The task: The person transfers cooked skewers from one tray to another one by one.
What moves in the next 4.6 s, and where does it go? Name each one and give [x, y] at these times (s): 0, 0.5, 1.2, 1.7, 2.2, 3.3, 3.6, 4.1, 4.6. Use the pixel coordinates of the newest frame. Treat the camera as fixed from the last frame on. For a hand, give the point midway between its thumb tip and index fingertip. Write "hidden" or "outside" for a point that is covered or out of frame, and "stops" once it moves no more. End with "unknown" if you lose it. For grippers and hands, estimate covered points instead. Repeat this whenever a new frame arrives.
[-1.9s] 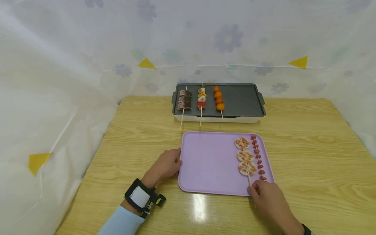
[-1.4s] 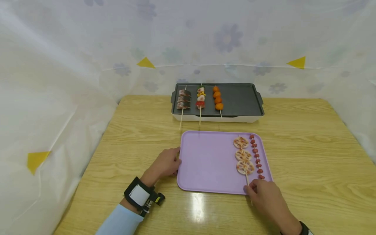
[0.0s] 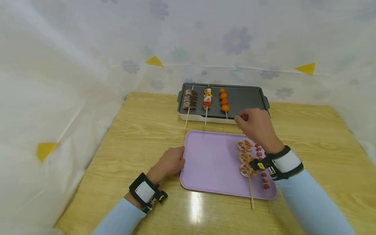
orange ball skewer: [224, 100] [224, 100] [224, 100] [230, 96] [240, 113] [238, 147] [236, 150] [232, 152] [232, 153]
right hand: [238, 119] [232, 115] [231, 116] [236, 116] [245, 136] [241, 172] [240, 175] [238, 176] [237, 176]

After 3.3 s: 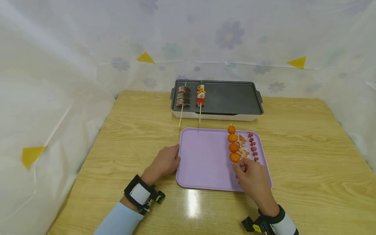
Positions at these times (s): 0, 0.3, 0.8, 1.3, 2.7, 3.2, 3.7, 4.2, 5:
orange ball skewer: [233, 144] [231, 147] [227, 149] [227, 150] [227, 146] stops
purple plastic tray: [222, 159] [222, 159] [222, 159] [222, 159] [222, 159] [222, 159] [222, 158] [216, 154] [215, 153]
left hand: [181, 155] [181, 153] [181, 153] [181, 153] [181, 152] [181, 150] [180, 151] [176, 146] [175, 145]
right hand: [237, 168] [236, 170] [234, 171] [233, 172] [249, 160] [267, 155] [267, 159] [261, 154] [257, 153]

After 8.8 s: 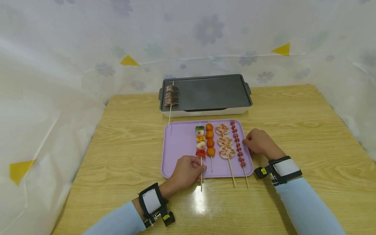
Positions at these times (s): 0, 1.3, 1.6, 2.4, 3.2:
left hand: [207, 168] [205, 168] [204, 167] [176, 114] [172, 114]

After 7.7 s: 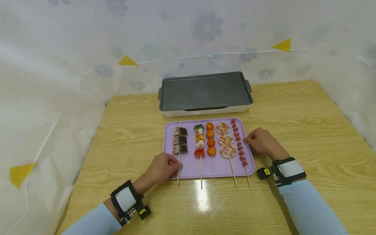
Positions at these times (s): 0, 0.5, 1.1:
left hand: [181, 166] [165, 148] [164, 150]

